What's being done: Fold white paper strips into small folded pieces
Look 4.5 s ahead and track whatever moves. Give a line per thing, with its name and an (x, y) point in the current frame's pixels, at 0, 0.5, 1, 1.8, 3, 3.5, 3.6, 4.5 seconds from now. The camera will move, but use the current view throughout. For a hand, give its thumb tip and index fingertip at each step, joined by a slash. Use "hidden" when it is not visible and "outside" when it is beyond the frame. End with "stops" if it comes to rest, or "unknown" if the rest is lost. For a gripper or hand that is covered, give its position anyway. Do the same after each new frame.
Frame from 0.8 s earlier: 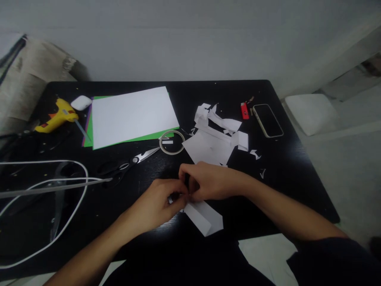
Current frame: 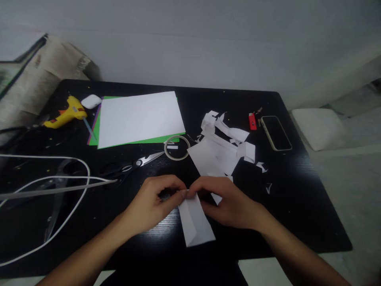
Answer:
folded white paper strip: (194, 218) (190, 214) (192, 218) (184, 216) (193, 218) (199, 216) (199, 216) (205, 229)
left hand: (185, 189)/(187, 195) (172, 199)/(192, 201) (175, 202)/(184, 208) (174, 199)/(188, 196) (182, 202)/(187, 202) (181, 201)/(188, 199) (181, 201)/(188, 200) (182, 212)/(188, 208)
right hand: (197, 203)/(188, 200) (198, 196)/(190, 199) (198, 196)/(189, 200) (197, 194)/(193, 198) (194, 200)/(190, 200) (192, 203)/(194, 199) (191, 204)/(194, 199) (193, 214)/(199, 207)

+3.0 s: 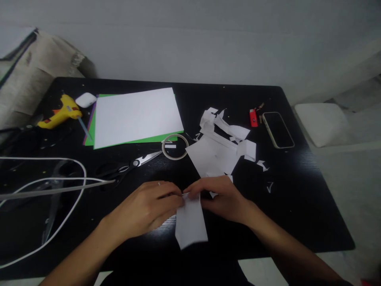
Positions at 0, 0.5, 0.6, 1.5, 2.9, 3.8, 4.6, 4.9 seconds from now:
folded white paper strip: (191, 219) (197, 218) (197, 218) (203, 233) (206, 238) (196, 190) (190, 170) (188, 169)
left hand: (179, 203)/(185, 203) (179, 203)/(186, 200) (178, 203)/(185, 201) (179, 214)/(185, 211) (182, 215)/(183, 219) (184, 203)/(188, 204) (188, 188)/(185, 189) (187, 181)/(184, 186)
right hand: (192, 200)/(188, 200) (190, 204)/(191, 201) (189, 205)/(192, 201) (191, 216)/(197, 210) (194, 215)/(201, 209) (188, 202)/(202, 195) (188, 191)/(194, 179) (192, 182)/(195, 179)

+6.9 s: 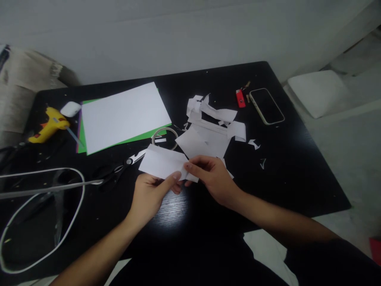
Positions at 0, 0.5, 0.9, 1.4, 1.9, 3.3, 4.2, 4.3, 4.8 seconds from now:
folded white paper strip: (167, 165) (164, 166) (161, 170) (169, 198) (171, 189) (178, 161) (180, 156) (180, 156) (175, 155)
left hand: (178, 174)/(178, 186) (180, 176)/(180, 187) (179, 177)/(179, 171) (167, 182)/(176, 172) (171, 184)/(178, 179) (176, 168)/(173, 182) (169, 165)/(172, 179) (171, 166)/(172, 179) (171, 167)/(170, 177)
right hand: (181, 164)/(184, 169) (179, 173)/(184, 170) (179, 177)/(182, 171) (183, 179)/(175, 171) (181, 178)/(180, 177) (179, 174)/(181, 170) (178, 174)/(185, 171) (178, 174)/(184, 171) (183, 163)/(185, 171)

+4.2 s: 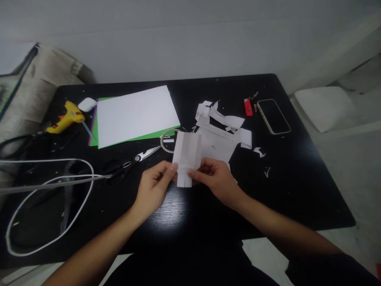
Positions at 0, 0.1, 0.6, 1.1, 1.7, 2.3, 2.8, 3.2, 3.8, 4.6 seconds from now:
folded white paper strip: (188, 156) (188, 156) (184, 155) (187, 157) (184, 154) (175, 177) (176, 175) (188, 184) stops
left hand: (177, 164)/(179, 178) (178, 165)/(178, 178) (178, 167)/(176, 176) (180, 166)/(179, 180) (182, 169)/(179, 173) (176, 167)/(173, 166) (176, 167)/(169, 168) (183, 174)/(182, 169) (182, 174)/(184, 170) (182, 174)/(183, 175)
right hand: (186, 174)/(191, 172) (185, 174)/(190, 172) (192, 164)/(192, 171) (189, 168)/(197, 176) (187, 172)/(191, 167) (189, 172)/(187, 167) (188, 174)/(189, 161) (188, 175)/(195, 161) (185, 175)/(200, 170) (185, 175)/(186, 173)

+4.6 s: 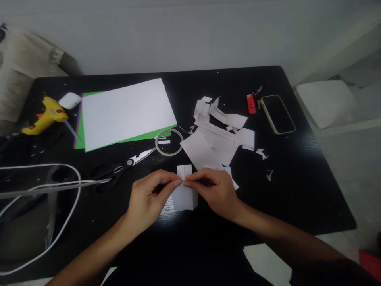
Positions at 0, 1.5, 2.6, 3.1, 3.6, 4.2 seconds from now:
folded white paper strip: (185, 190) (184, 194) (185, 183) (183, 193) (176, 183) (178, 169)
left hand: (179, 180)/(180, 181) (181, 183)/(178, 168) (172, 175)/(177, 175) (174, 185)/(181, 187) (163, 171)/(163, 172) (165, 166)/(165, 167)
right hand: (182, 183)/(183, 180) (181, 189)/(184, 178) (192, 172)/(193, 171) (183, 184)/(183, 183) (187, 176)/(188, 180) (187, 187)/(186, 161)

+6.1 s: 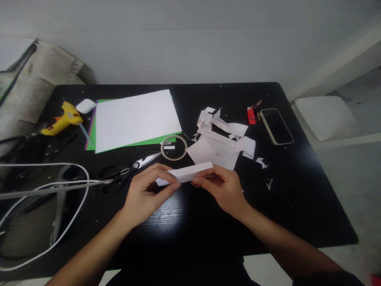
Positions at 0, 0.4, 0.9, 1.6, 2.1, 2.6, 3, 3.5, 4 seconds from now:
folded white paper strip: (186, 173) (190, 174) (199, 168) (187, 194) (175, 199) (180, 193) (190, 193) (188, 163) (190, 165)
left hand: (178, 183)/(175, 184) (182, 182)/(173, 176) (177, 177)/(178, 179) (180, 177)/(177, 175) (183, 183)/(179, 179) (179, 187)/(179, 167) (182, 179)/(174, 164) (178, 178)/(179, 178) (184, 181)/(181, 176)
right hand: (192, 180)/(197, 180) (190, 182)/(199, 166) (192, 177)/(194, 174) (192, 184)/(194, 168) (189, 189)/(194, 173) (192, 182)/(195, 179) (194, 181)/(193, 181) (193, 177)/(193, 175) (189, 181)/(189, 179)

